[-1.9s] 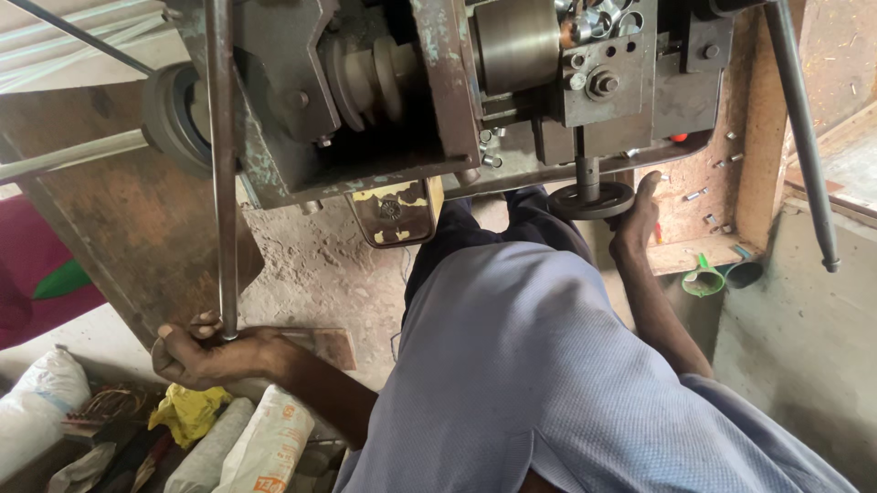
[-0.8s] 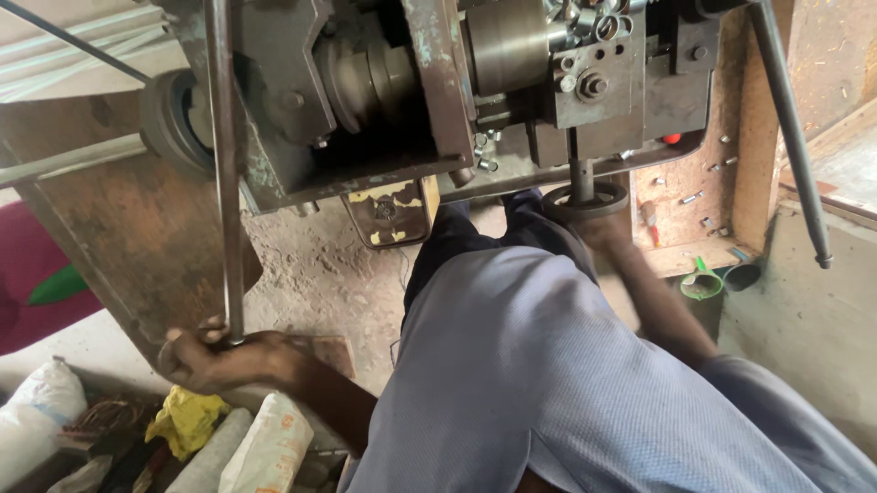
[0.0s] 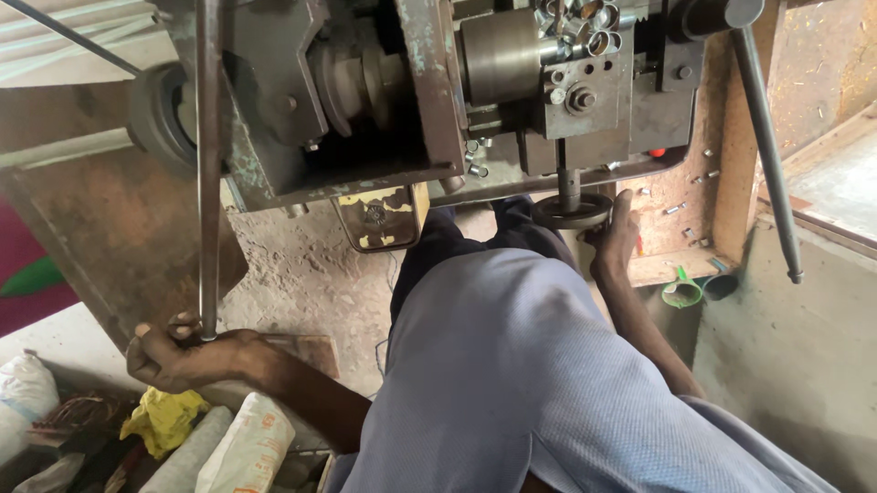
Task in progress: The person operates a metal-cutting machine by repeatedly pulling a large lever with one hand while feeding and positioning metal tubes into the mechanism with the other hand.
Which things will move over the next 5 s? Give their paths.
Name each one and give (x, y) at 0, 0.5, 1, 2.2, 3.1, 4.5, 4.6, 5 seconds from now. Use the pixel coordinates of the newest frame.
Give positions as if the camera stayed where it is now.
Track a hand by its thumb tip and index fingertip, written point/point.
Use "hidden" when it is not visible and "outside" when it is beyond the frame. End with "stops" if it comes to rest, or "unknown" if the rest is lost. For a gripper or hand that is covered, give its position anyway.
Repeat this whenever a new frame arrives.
left hand: (141, 332)/(150, 339) (152, 338)/(156, 341) (172, 322)/(137, 325) (152, 330)/(136, 321) (133, 332)/(143, 338) (131, 329)/(132, 335) (129, 329)/(132, 336) (129, 329)/(138, 339)
right hand: (632, 195)/(597, 205) (646, 192)/(595, 205) (539, 213)/(546, 214) (535, 231)/(538, 221) (633, 190)/(586, 208) (556, 219)/(560, 209) (529, 228)/(532, 221) (629, 194)/(589, 205)

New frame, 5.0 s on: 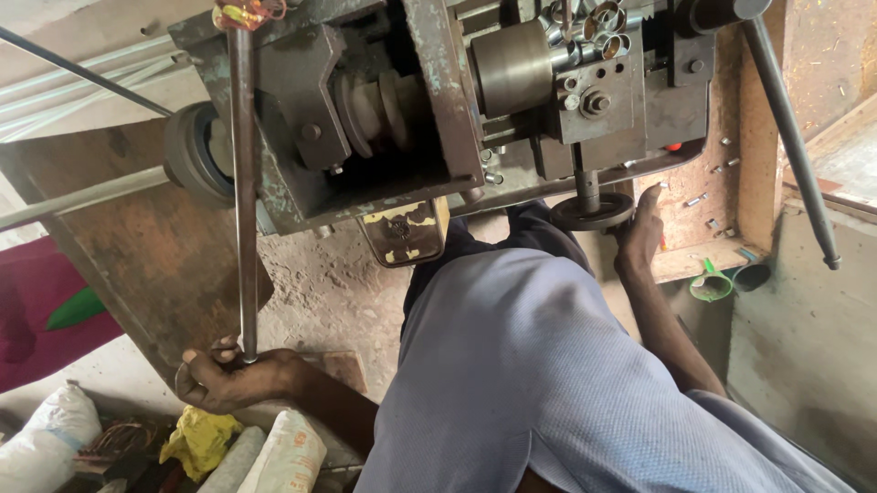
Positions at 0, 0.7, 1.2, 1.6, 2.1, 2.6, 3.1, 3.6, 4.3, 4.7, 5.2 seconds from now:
left hand: (188, 354)/(196, 363) (189, 356)/(197, 365) (236, 371)/(207, 351) (187, 352)/(191, 359) (195, 352)/(194, 361) (192, 350)/(197, 360) (193, 353)/(197, 361) (228, 354)/(210, 350) (188, 353)/(194, 362) stops
right hand: (660, 191)/(617, 204) (591, 213)/(578, 233) (568, 233)/(573, 242) (557, 235)/(550, 229) (584, 229)/(579, 230) (661, 185)/(615, 208) (552, 217)/(550, 227) (559, 219)/(568, 224) (563, 222)/(562, 220) (657, 190)/(618, 204) (662, 187)/(615, 213)

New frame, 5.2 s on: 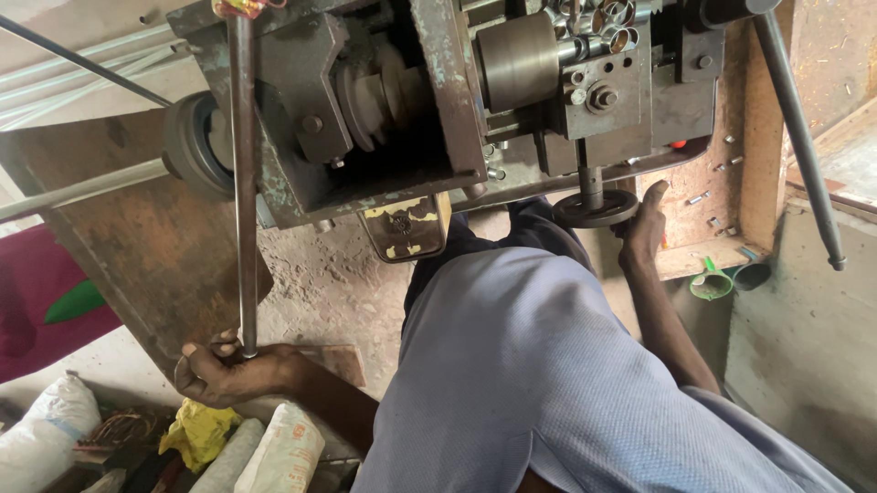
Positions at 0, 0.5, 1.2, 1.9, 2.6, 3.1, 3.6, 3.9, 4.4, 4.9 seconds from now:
left hand: (186, 348)/(193, 357) (190, 344)/(197, 355) (189, 344)/(196, 352) (189, 343)/(192, 353) (194, 343)/(200, 351) (218, 336)/(196, 339) (195, 343)/(198, 347) stops
right hand: (667, 184)/(618, 210) (616, 222)/(614, 226) (569, 235)/(572, 231) (660, 184)/(615, 198) (638, 201)/(608, 218) (587, 238)/(583, 242) (554, 231)/(565, 225) (585, 222)/(585, 203) (661, 187)/(616, 204) (662, 187)/(617, 213)

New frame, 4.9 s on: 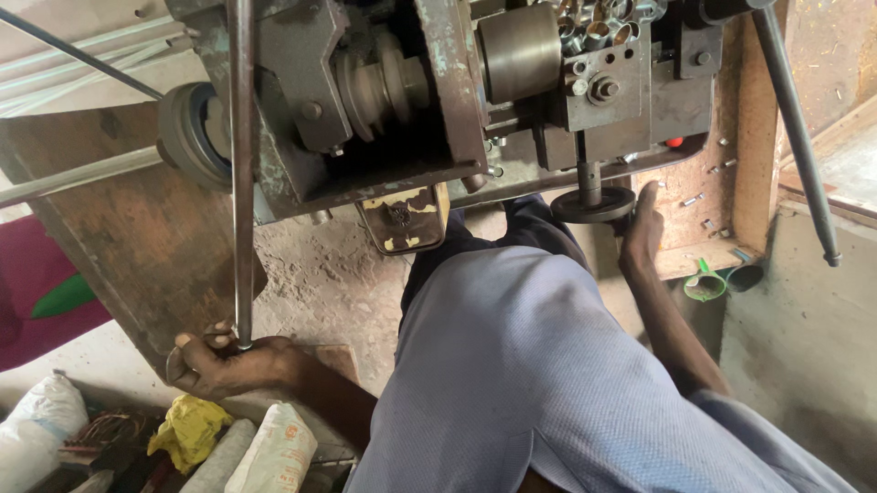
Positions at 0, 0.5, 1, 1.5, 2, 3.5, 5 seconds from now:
right hand: (657, 186)/(612, 212) (619, 223)/(609, 233) (557, 221)/(552, 217) (558, 231)/(554, 227) (662, 184)/(613, 200) (566, 232)/(571, 227) (564, 226)/(567, 234)

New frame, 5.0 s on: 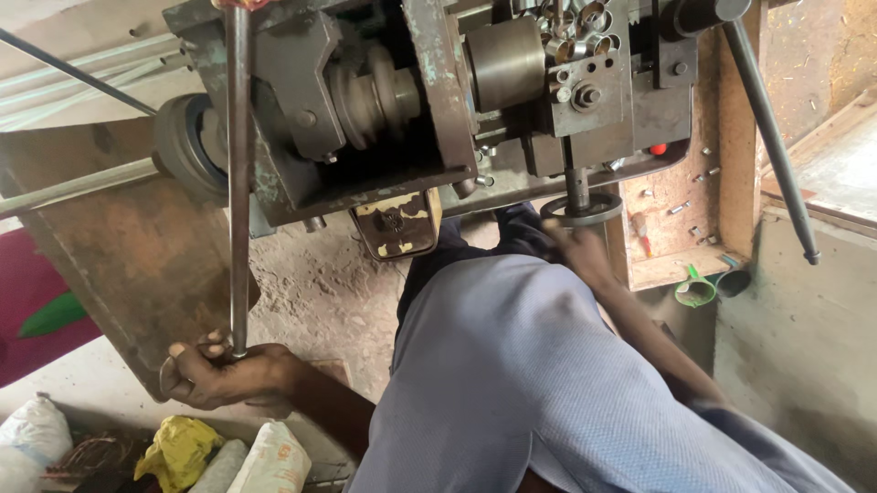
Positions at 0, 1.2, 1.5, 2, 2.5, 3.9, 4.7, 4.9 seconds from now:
right hand: (554, 227)/(558, 235) (562, 216)/(558, 211) (631, 190)/(598, 206) (643, 183)/(597, 205) (548, 209)/(546, 214) (625, 195)/(593, 200) (586, 213)/(573, 220) (549, 219)/(550, 221)

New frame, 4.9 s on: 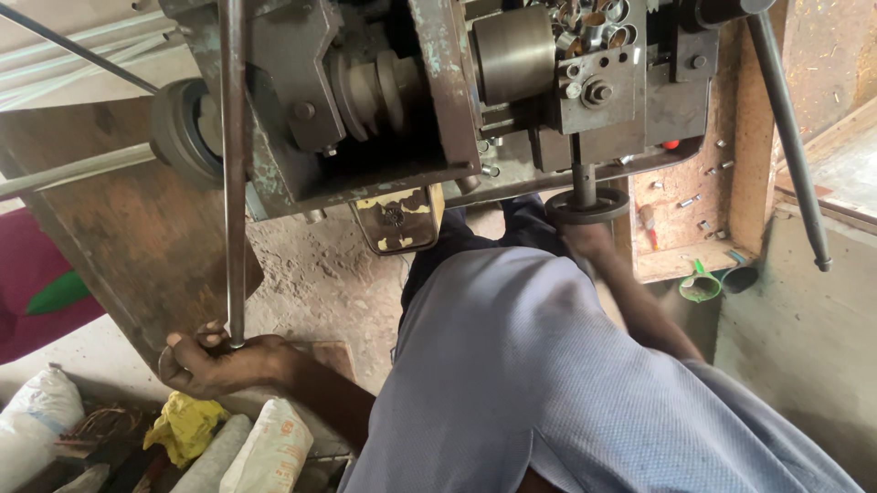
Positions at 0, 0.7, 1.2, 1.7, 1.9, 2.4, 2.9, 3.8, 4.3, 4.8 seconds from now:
right hand: (558, 212)/(559, 214) (544, 222)/(552, 217) (547, 230)/(550, 233) (653, 184)/(606, 199) (653, 181)/(602, 198) (574, 206)/(568, 205) (586, 212)/(571, 203) (645, 184)/(605, 193) (657, 181)/(607, 200) (596, 213)/(591, 217)

